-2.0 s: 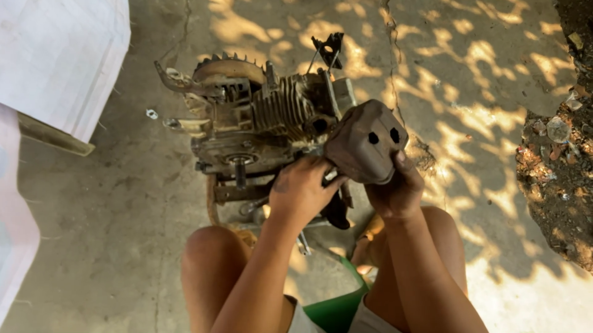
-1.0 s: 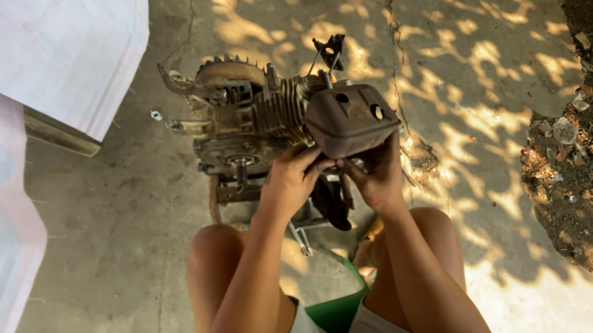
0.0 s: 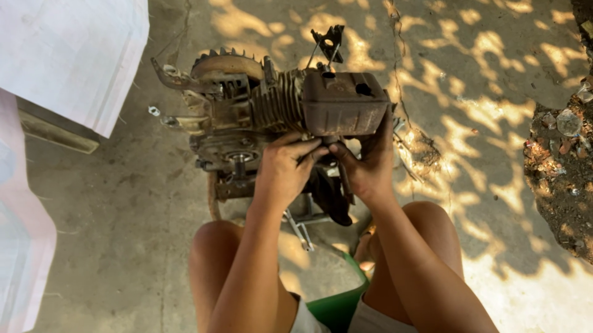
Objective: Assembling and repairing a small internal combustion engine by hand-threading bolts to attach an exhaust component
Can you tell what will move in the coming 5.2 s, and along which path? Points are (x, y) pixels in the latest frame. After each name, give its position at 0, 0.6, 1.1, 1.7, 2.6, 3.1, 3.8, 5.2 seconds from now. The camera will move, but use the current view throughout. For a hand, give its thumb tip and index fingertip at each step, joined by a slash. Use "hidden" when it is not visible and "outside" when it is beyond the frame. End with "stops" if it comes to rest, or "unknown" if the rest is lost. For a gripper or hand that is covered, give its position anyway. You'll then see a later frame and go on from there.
rusty brown exhaust muffler: (344, 105) (343, 92) (341, 90) (341, 93) (333, 91) stops
left hand: (324, 153)/(321, 140) (312, 138)/(312, 125) (315, 133)/(311, 127) (318, 136)/(307, 132) (316, 134)/(311, 130) (307, 129)/(306, 129) (248, 160)/(238, 155) (277, 133)/(280, 138)
right hand: (326, 149)/(382, 97) (320, 132)/(362, 89) (324, 129)/(361, 90) (341, 135)/(350, 124) (377, 133)/(380, 122) (391, 143)/(394, 129) (365, 132)/(367, 125) (306, 141)/(310, 136)

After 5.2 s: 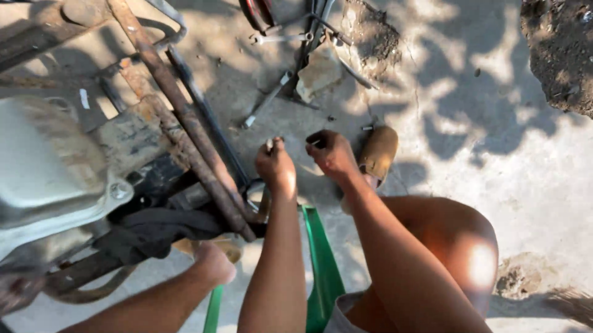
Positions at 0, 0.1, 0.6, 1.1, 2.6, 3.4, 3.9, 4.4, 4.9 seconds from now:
shiny steel bolt: (270, 145) (261, 145) (263, 132) (258, 110) (271, 141) (283, 143) (287, 130) (286, 139) (286, 152)
small steel bolt: (315, 143) (309, 143) (302, 123) (289, 106) hidden hidden hidden hidden hidden
left hand: (276, 140)/(279, 144) (268, 139)/(273, 139) (272, 128)/(267, 129) (266, 102)/(259, 98) (269, 130)/(267, 133) (288, 137)/(284, 135) (297, 124)/(281, 115) (309, 143)/(299, 143) (297, 132)/(294, 143)
right hand: (306, 148)/(310, 141) (300, 147)/(305, 140) (294, 128)/(297, 120) (280, 117)/(293, 95) (292, 123)/(293, 119) (305, 130)/(306, 127) (307, 113)/(313, 110) (316, 135)/(322, 137) (322, 119)/(328, 122)

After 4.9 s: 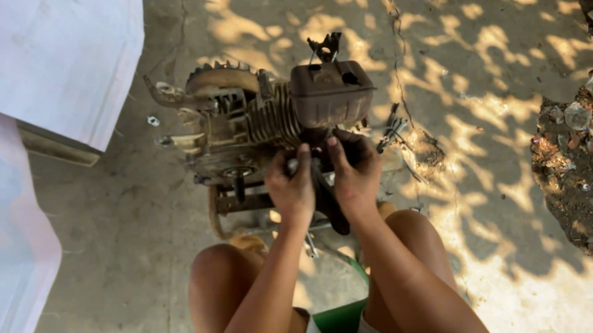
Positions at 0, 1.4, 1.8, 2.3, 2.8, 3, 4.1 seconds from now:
shiny steel bolt: (292, 166) (297, 158) (297, 155) (302, 162) (299, 160) (299, 160) (295, 161)
left hand: (303, 148)/(300, 158) (315, 153)/(304, 141) (314, 155)/(303, 148) (317, 162)/(312, 154) (317, 167)/(312, 158) stops
right hand: (327, 138)/(332, 140) (333, 150)/(333, 142) (333, 150)/(334, 145) (330, 159)/(347, 153) (336, 157)/(337, 152) stops

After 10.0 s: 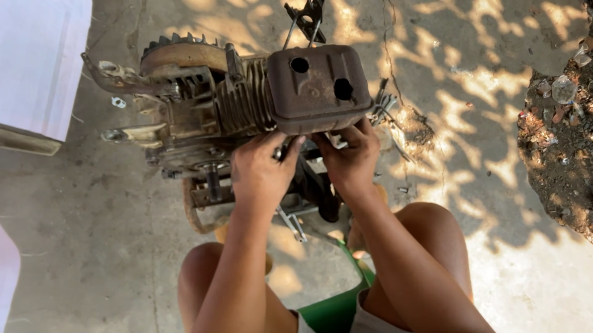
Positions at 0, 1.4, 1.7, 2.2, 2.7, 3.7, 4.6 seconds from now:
rusty brown exhaust muffler: (319, 90) (314, 88) (315, 85) (313, 87) (314, 85) (303, 78) (302, 88)
shiny steel bolt: (278, 153) (271, 149) (272, 145) (272, 146) (271, 144) (265, 140) (266, 142)
left hand: (299, 141)/(292, 136) (297, 139)/(290, 128) (298, 137)/(291, 125) (300, 137)/(290, 131) (296, 137)/(290, 129) (291, 138)/(283, 127) (294, 139)/(278, 135)
right hand: (307, 130)/(320, 127) (319, 125)/(326, 117) (315, 126)/(326, 118) (306, 128)/(322, 122) (306, 129)/(313, 127) (306, 126)/(313, 117) (302, 132)/(307, 125)

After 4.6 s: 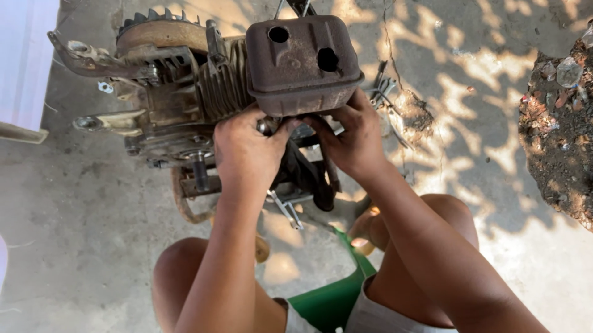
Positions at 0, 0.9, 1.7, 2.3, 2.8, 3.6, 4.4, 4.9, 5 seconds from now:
rusty brown exhaust muffler: (303, 66) (311, 67) (309, 63) (306, 59) (316, 77) (318, 71) (324, 71) (326, 65) (326, 64)
left hand: (294, 124)/(278, 119) (291, 130)/(279, 123) (289, 127)/(283, 115) (283, 126)/(279, 116) (286, 127)/(271, 126) (283, 128)/(282, 124) (293, 129)/(279, 117) stops
right hand: (303, 115)/(308, 108) (303, 119)/(315, 113) (298, 123)/(306, 102) (303, 116)/(312, 105) (315, 119)/(315, 113) (313, 118)/(312, 108) (321, 115)/(325, 107) (310, 125)/(322, 110) (315, 130)/(327, 113)

